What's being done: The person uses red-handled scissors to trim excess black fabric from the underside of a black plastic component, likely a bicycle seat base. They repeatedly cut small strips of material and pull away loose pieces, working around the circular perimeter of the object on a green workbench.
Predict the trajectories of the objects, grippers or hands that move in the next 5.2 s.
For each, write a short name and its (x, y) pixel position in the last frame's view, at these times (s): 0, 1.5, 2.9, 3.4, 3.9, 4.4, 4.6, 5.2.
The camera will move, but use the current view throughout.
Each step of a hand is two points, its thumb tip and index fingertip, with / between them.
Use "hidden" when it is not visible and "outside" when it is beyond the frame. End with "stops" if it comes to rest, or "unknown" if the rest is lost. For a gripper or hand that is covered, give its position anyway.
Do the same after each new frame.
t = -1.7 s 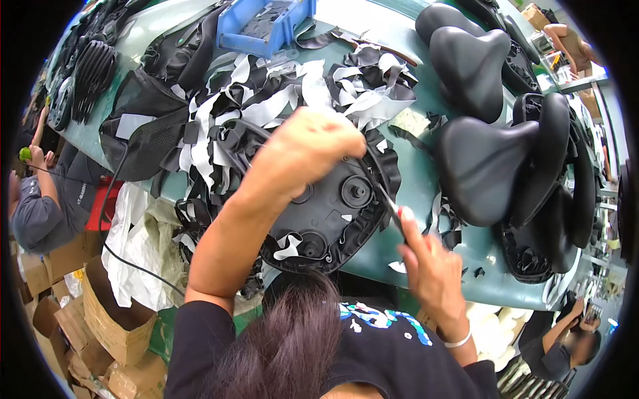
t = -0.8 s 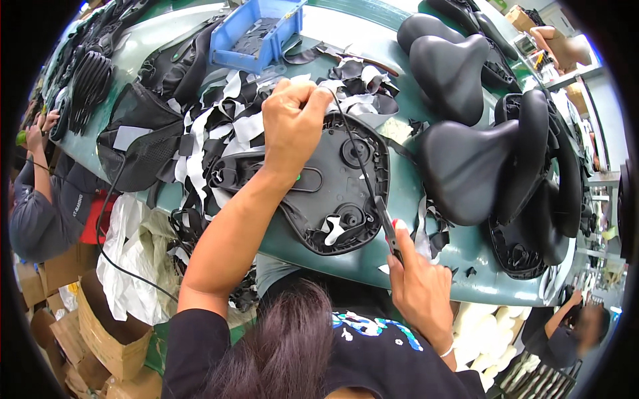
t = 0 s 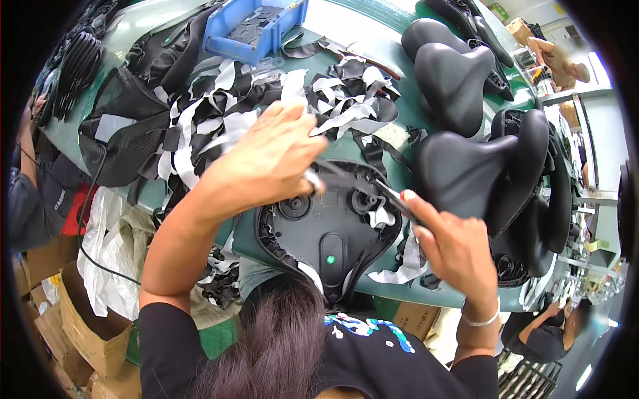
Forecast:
red utility knife: (403, 206) outside (414, 187) (408, 218) (385, 203) (390, 185) (381, 211) (429, 208)
black bicycle saddle: (329, 224) outside hidden hidden hidden hidden hidden hidden
black bicycle saddle: hidden (426, 3) (302, 171) (295, 205) (303, 209) (306, 183) (299, 175) (356, 231)
black fabric strip: hidden hidden hidden hidden (346, 177) (372, 136) (345, 99) (147, 178)
left hand: (317, 169)/(306, 151) (371, 103)/(367, 97) (337, 121)/(328, 114) (296, 168)/(271, 155) (336, 157)/(324, 171) (364, 127)/(349, 123) (336, 69)/(338, 86) unknown
right hand: (423, 231)/(414, 195) outside (416, 212)/(404, 179) (400, 238)/(408, 200) (394, 232)/(387, 192) (397, 218)/(401, 178) (380, 236)/(395, 195) (445, 230)/(434, 195)

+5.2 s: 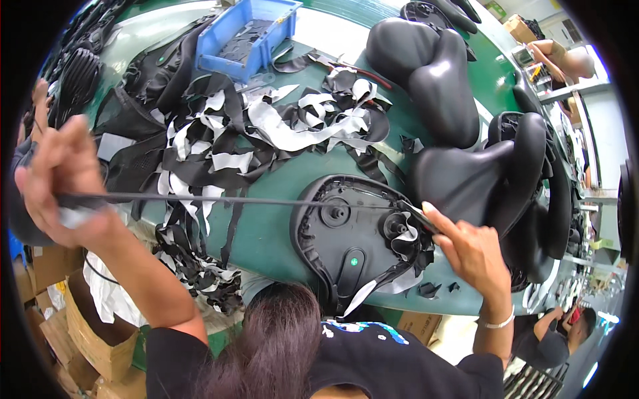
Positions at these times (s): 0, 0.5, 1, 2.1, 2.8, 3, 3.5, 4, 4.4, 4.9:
red utility knife: (423, 218) (392, 200) (387, 280) outside (501, 62) (490, 132) (397, 218) (402, 207) (395, 248) (387, 186)
black bicycle saddle: (357, 239) (331, 237) outside outside outside outside outside hidden hidden hidden
black bicycle saddle: hidden hidden hidden (403, 27) (331, 73) (316, 155) (315, 176) (311, 182) (290, 214) (293, 234)
black bicycle saddle: hidden hidden hidden (446, 16) (455, 17) (463, 55) (448, 17) stops
black fabric strip: (150, 198) (380, 141) (117, 101) hidden hidden hidden hidden hidden hidden hidden
left hand: (40, 160)/(56, 160) (376, 132)/(372, 152) (127, 104)/(142, 97) (393, 12)/(375, 16) (312, 102)/(311, 93) (314, 234)/(324, 242) (307, 120)/(304, 127) (317, 123)/(308, 134) (255, 169)/(260, 177) (345, 212)/(337, 184)
right hand: (439, 240)/(427, 205) (411, 222)/(395, 185) (378, 294)/(405, 256) outside (499, 42)/(498, 47) (481, 117)/(481, 114) (390, 229)/(399, 197) (400, 228)/(387, 190) (369, 260)/(394, 221) (375, 212)/(394, 166)

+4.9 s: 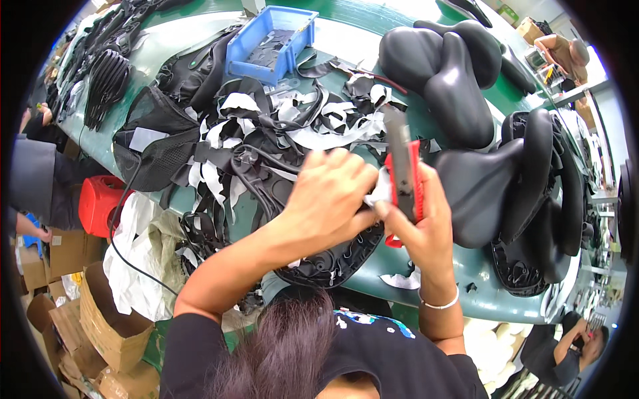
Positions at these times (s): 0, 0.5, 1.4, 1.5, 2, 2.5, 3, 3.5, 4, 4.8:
red utility knife: (402, 180) (394, 241) (392, 182) (407, 193) (417, 215) (432, 232) (498, 37) outside (419, 245) (398, 182)
black bicycle saddle: (315, 227) (327, 223) (350, 236) (343, 237) (350, 237) (344, 240) outside outside hidden hidden
black bicycle saddle: (477, 50) (477, 50) (477, 50) (477, 50) (477, 50) (477, 50) (477, 50) outside (332, 180) (328, 195)
black fabric strip: (377, 192) (348, 172) (311, 217) (246, 204) (406, 164) hidden hidden hidden hidden hidden
left hand: (365, 206)/(357, 179) (343, 139)/(346, 163) (242, 193)/(277, 231) (164, 171)/(204, 214) (391, 151)/(393, 157) (321, 148)/(308, 131) (322, 20)/(334, 37) (340, 55)/(351, 71) (312, 138)/(320, 134) (331, 165)/(314, 147)
right hand: (392, 204)/(409, 160) (396, 266)/(402, 230) (423, 196)/(395, 174) (433, 214)/(409, 186) (430, 243)/(423, 203) (397, 259)/(431, 224) (480, 29)/(484, 29) outside (398, 257)/(403, 235) (386, 205)/(408, 164)

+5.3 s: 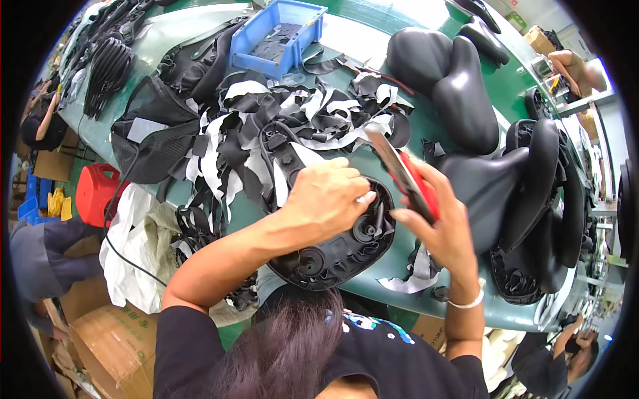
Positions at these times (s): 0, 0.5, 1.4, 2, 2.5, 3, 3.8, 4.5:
red utility knife: (409, 183) (404, 242) (409, 190) (414, 196) (434, 235) (397, 306) (395, 241) (378, 263)
black bicycle saddle: (327, 224) (327, 220) (340, 193) (350, 235) (351, 245) (353, 241) (339, 197) (338, 204)
black fabric strip: (365, 198) (334, 172) (387, 124) (225, 181) (426, 173) (259, 129) hidden hidden
left hand: (370, 200)/(354, 196) (281, 117)/(293, 146) (370, 125)/(367, 118) (197, 155)/(244, 186) (416, 192)/(414, 192) (256, 59)/(256, 59) (376, 229)/(362, 234) (363, 245)/(365, 236)
right hand: (398, 210)/(409, 167) (404, 271)/(407, 233) (413, 220)/(419, 189) (430, 215)/(409, 186) (436, 256)/(434, 220) (399, 320)/(415, 290) (401, 267)/(408, 230) (389, 285)/(380, 261)

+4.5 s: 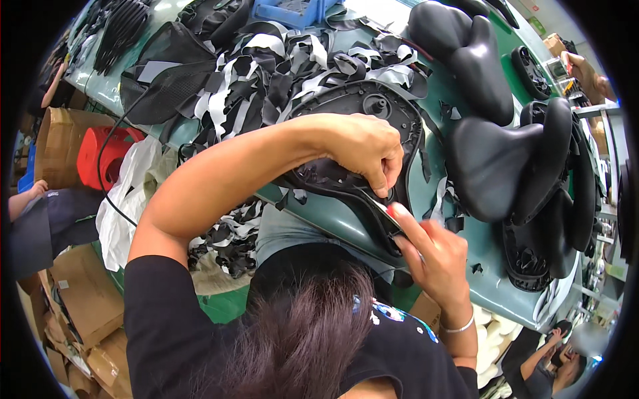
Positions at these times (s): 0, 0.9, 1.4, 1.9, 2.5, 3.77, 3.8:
red utility knife: (391, 214) hidden outside (381, 116) (439, 164) (423, 179) (422, 175)
black bicycle saddle: (349, 155) outside outside outside hidden hidden hidden
black bicycle saddle: hidden hidden outside (369, 58) (351, 142) (335, 189) (336, 188)
left hand: (376, 195)/(377, 187) outside/(351, 2) (399, 89)/(397, 84) (344, 27)/(375, 49) (387, 86)/(379, 90) (396, 157)/(386, 151) (399, 151)/(387, 149)
right hand: (401, 242)/(396, 210) outside outside (423, 113)/(404, 84) (438, 193)/(434, 154) (422, 207)/(426, 163) (420, 207)/(425, 165)

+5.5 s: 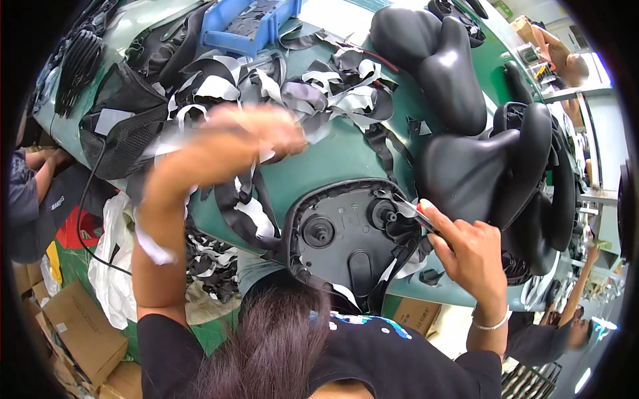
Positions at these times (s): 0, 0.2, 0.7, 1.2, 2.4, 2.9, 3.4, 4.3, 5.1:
red utility knife: (424, 217) (437, 222) (428, 193) (408, 206) (393, 197) (439, 118) (444, 180) (475, 8) (446, 41)
black bicycle saddle: (354, 242) (354, 242) (348, 184) (295, 170) (313, 204) (373, 171) (376, 158) outside outside
black bicycle saddle: (461, 20) (461, 20) (461, 20) (461, 20) (461, 20) (461, 20) (461, 20) hidden outside
black fabric strip: (205, 138) (269, 192) hidden hidden hidden hidden hidden hidden hidden
left hand: (237, 122)/(244, 108) (290, 217)/(278, 181) (293, 196)/(280, 160) (274, 181)/(267, 137) (307, 237)/(279, 192) (357, 217)/(363, 223) (396, 133)/(380, 138) (306, 57)/(309, 87) (281, 42)/(315, 58)
right hand: (439, 239)/(428, 205) (442, 238)/(432, 204) (422, 207)/(430, 172) (408, 219)/(421, 188) (381, 217)/(410, 190) (417, 139)/(427, 119) (432, 202)/(454, 163) (461, 3)/(461, 5) (435, 33)/(428, 37)

